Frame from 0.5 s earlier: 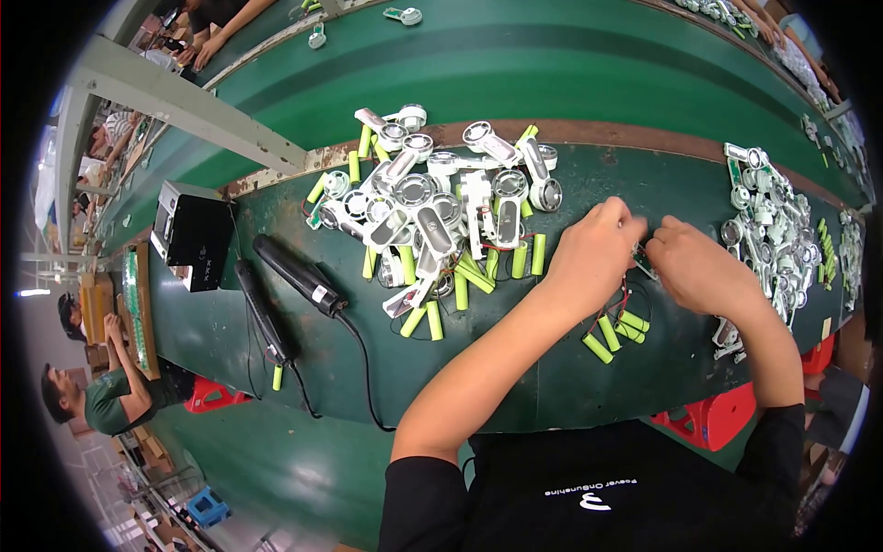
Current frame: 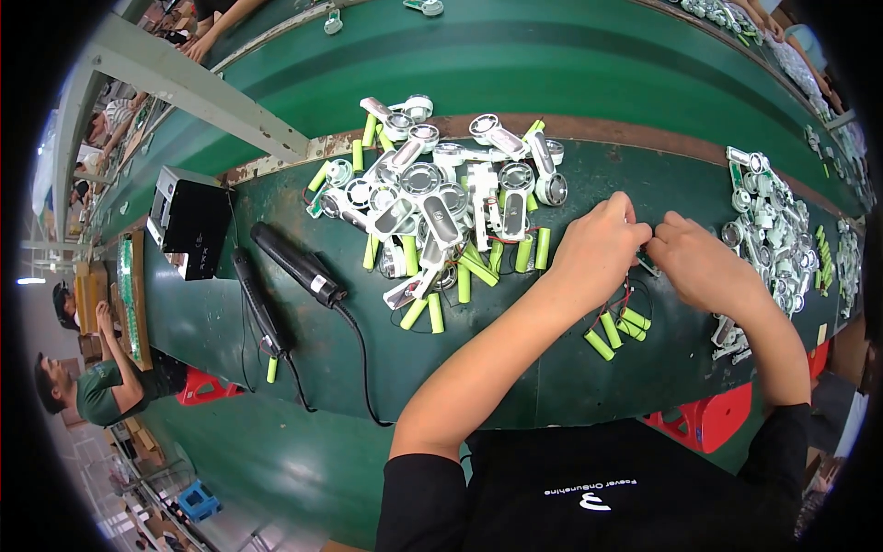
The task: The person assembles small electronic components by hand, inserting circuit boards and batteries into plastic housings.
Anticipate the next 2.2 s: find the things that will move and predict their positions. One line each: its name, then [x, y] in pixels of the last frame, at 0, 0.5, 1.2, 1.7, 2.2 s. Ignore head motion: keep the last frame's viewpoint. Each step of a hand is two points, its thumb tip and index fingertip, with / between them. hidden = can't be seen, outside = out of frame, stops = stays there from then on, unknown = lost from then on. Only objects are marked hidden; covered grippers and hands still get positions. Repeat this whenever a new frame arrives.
white plastic housing with green circuit board: [644, 262] [644, 258] [638, 257] [619, 230] [597, 201]
left hand: [630, 259]/[639, 242] [630, 260]/[641, 242] [616, 255]/[628, 232] [617, 171]/[621, 166] [748, 261]/[739, 200]
right hand: [677, 268]/[667, 260] [668, 273]/[664, 262] [660, 265]/[658, 254] [624, 253]/[619, 194] [662, 230]/[661, 211]

